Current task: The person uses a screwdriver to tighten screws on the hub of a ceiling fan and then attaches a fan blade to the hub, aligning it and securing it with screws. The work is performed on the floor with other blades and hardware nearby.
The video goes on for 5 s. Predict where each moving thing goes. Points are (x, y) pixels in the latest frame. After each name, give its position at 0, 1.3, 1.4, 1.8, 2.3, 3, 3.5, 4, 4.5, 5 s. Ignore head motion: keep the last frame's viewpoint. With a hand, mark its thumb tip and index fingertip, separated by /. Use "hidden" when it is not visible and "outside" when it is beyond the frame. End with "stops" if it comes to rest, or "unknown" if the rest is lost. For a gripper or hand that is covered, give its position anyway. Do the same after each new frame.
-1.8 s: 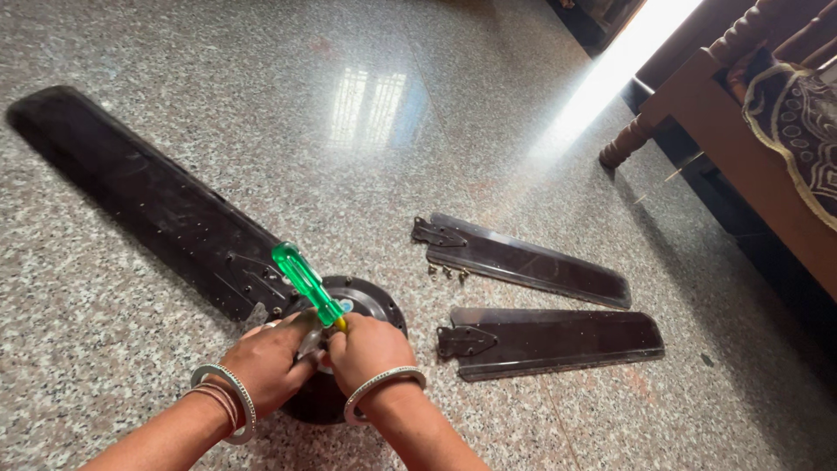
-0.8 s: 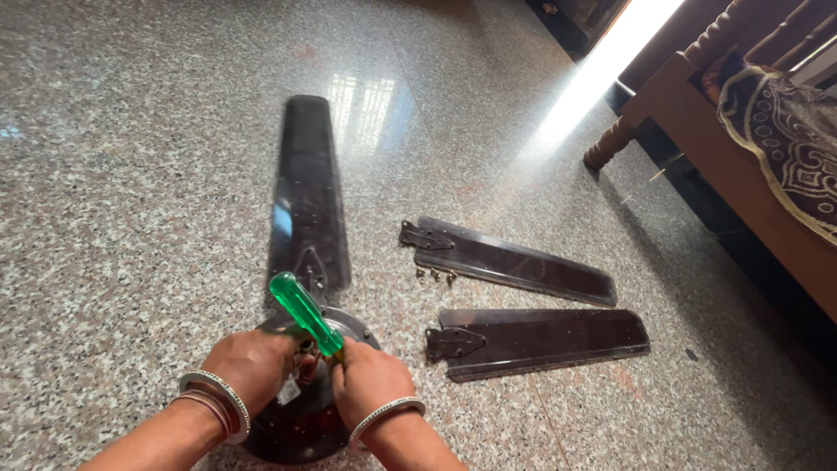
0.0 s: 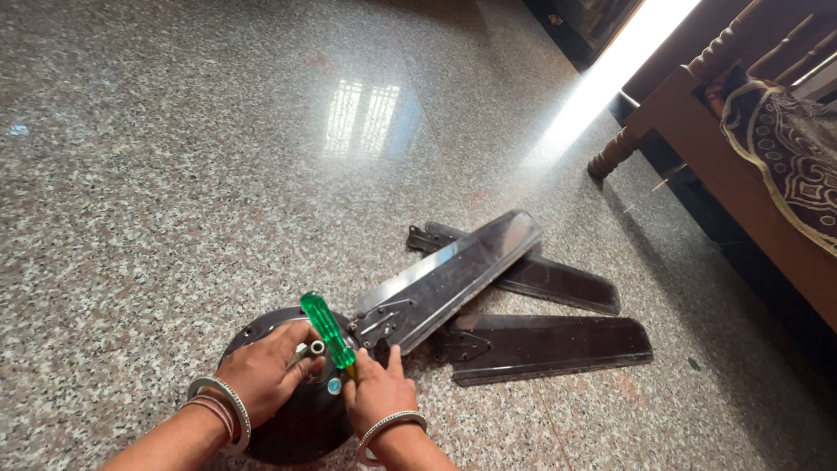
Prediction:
black fan motor hub with one attached blade: (298, 385) (328, 389) (328, 390) (332, 383) (328, 387) (361, 382) stops
green-handled screwdriver with yellow shaft: (343, 356) (399, 350) (403, 347) (415, 326) (458, 380) (493, 408) (495, 406) (499, 401) (505, 411) (505, 411)
left hand: (319, 360)/(318, 335) (325, 393)/(314, 345) (326, 392)/(319, 337) (320, 391)/(322, 335) (336, 380)/(332, 336) (366, 368)/(389, 334) (398, 343)/(418, 310) (432, 348)/(423, 323) (417, 338)/(408, 315) (447, 324)/(438, 307)
right hand: (352, 383)/(359, 354) (396, 347)/(390, 337) (401, 344)/(397, 339) (416, 328)/(409, 320) (453, 385)/(441, 372) (487, 405)/(483, 403) (487, 406)/(479, 405) (483, 396)/(478, 393) (486, 386)/(488, 369) (514, 369)/(530, 345)

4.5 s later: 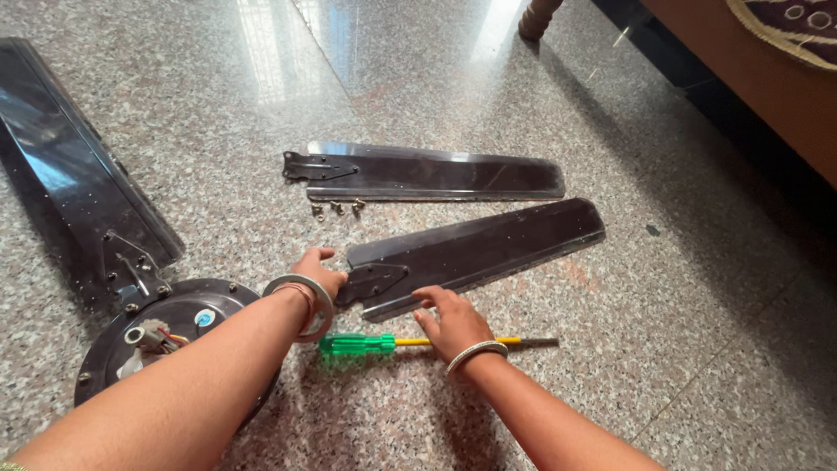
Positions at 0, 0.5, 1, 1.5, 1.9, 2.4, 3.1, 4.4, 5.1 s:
black fan motor hub with one attached blade: (177, 351) (177, 351) (177, 351) (177, 351) (177, 351) (177, 351) (179, 382) (169, 393) (170, 393)
dark brown fan blade with bracket: (473, 255) (488, 241) (492, 227) (472, 269) (469, 293) (467, 303) (465, 315) (458, 318) (452, 320)
left hand: (342, 277)/(330, 255) (365, 256)/(355, 239) (355, 205)/(340, 193) (311, 270)/(320, 246) (299, 304)/(320, 284) (289, 312)/(308, 295) (264, 308)/(301, 299) (278, 346)/(300, 316) (269, 346)/(298, 322)
right hand: (418, 315)/(420, 295) (446, 289)/(463, 258) (516, 246)/(512, 255) (495, 288)/(499, 300) (490, 309)/(494, 324) (480, 320)/(483, 334) (476, 331)/(476, 340) (467, 337)/(467, 347) (460, 346)/(459, 360)

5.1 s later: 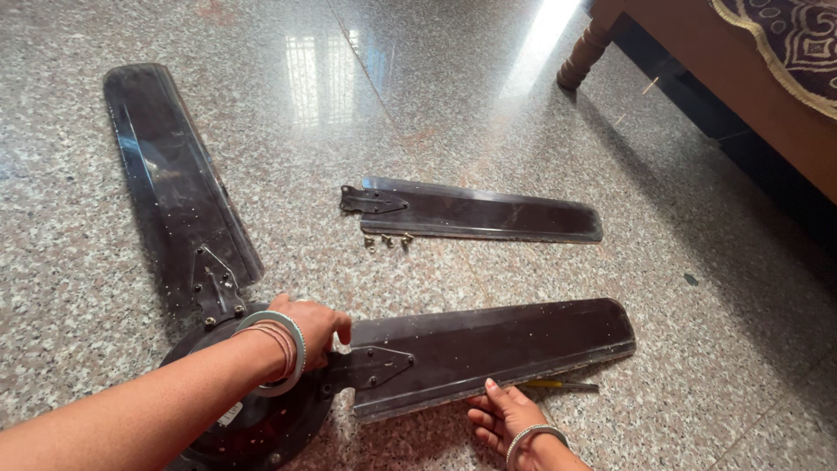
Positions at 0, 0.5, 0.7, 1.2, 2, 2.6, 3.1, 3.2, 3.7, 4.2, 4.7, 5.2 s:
black fan motor hub with one attached blade: (249, 395) (249, 399) (246, 399) (242, 393) (244, 384) (251, 385) (251, 383) (249, 381) (264, 386) (285, 397) stops
dark brown fan blade with bracket: (484, 353) (485, 357) (480, 357) (483, 356) (487, 364) (487, 354) (490, 355) (487, 354) (508, 367) stops
left hand: (317, 363)/(342, 342) (307, 363)/(336, 329) (286, 418)/(337, 323) (279, 438)/(332, 341) (307, 412)/(324, 314) (315, 403)/(321, 311) (321, 402)/(322, 311) (321, 401)/(320, 311) (352, 357)/(320, 310) (310, 301)/(328, 256) (343, 299)/(345, 258) (346, 301)/(346, 259)
right hand: (490, 380)/(488, 394) (486, 376)/(503, 397) (437, 431)/(428, 336) (434, 433)/(373, 334) (431, 426)/(380, 332) (430, 414)/(376, 329) (427, 421)/(378, 328) (420, 426)/(379, 326) (376, 345)/(376, 323) (397, 293)/(381, 282) (404, 269)/(389, 254) (389, 273)/(378, 262)

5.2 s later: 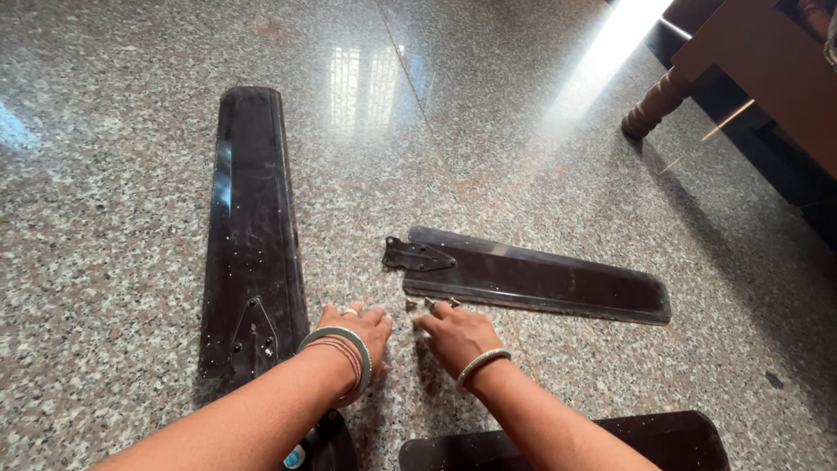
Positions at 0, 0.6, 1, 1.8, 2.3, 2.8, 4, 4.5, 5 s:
small metal screw: (429, 304) (429, 304) (432, 301) (401, 299) (380, 340) (350, 442) outside outside outside
left hand: (384, 371)/(387, 317) (382, 371)/(379, 330) (384, 370)/(379, 332) (385, 314)/(385, 300) (380, 309)/(381, 322) (364, 367)/(360, 357) (355, 466)/(370, 435) outside outside/(379, 469)
right hand: (432, 336)/(420, 320) (446, 329)/(452, 328) (437, 306)/(436, 301) (405, 302)/(409, 293) (386, 326)/(388, 314) (376, 388)/(382, 371) (396, 451)/(393, 432) outside/(401, 459) outside/(402, 454)

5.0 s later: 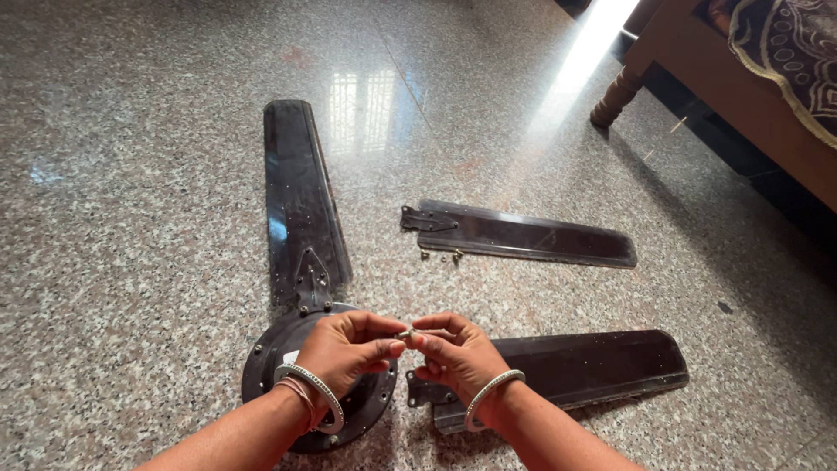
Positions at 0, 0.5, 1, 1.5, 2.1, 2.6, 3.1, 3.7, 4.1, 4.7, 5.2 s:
dark brown fan blade with bracket: (552, 374) (552, 374) (552, 374) (552, 374) (552, 374) (552, 374) (551, 366) (552, 365) (547, 369) (561, 381) (551, 396)
small metal screw: (407, 335) (405, 336) (408, 332) (407, 336) (406, 333) (403, 330) (403, 342) (371, 335) (358, 328) hidden hidden
left hand: (397, 341)/(403, 330) (399, 342)/(402, 329) (402, 341)/(405, 325) (409, 346)/(404, 334) (406, 341)/(403, 331) (397, 340)/(398, 331) (396, 349)/(402, 334) (362, 344)/(364, 326) (348, 326)/(355, 320) stops
right hand: (420, 336)/(418, 327) (420, 337)/(411, 329) (421, 334)/(415, 332) (420, 333)/(416, 336) (421, 331)/(417, 334) (425, 327)/(420, 323) (475, 426)/(439, 320) (495, 430)/(439, 343) (488, 433)/(436, 343) (472, 437)/(426, 345) (465, 442)/(422, 348)

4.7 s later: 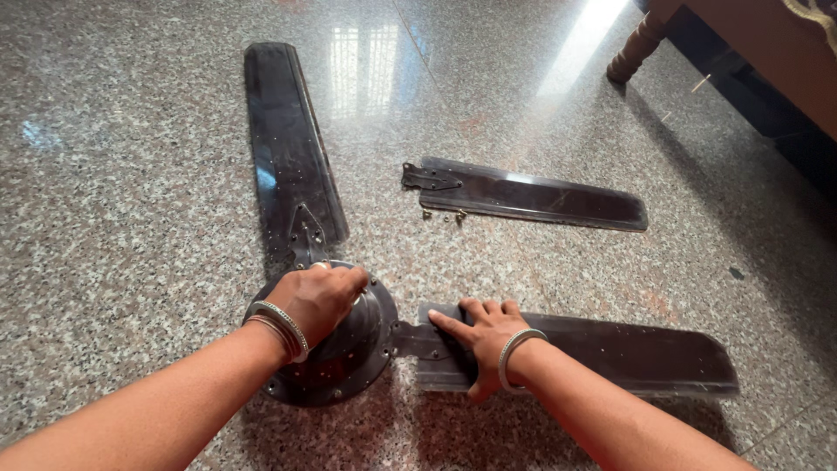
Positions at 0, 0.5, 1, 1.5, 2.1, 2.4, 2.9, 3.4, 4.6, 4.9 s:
dark brown fan blade with bracket: (566, 353) (553, 368) (549, 365) (545, 365) (544, 374) (547, 386) (545, 394) stops
right hand: (475, 407)/(430, 314) (468, 411)/(426, 317) (461, 420)/(427, 314) (459, 421)/(429, 312) (456, 420)/(417, 322) (460, 419)/(423, 320) (454, 427)/(423, 327) stops

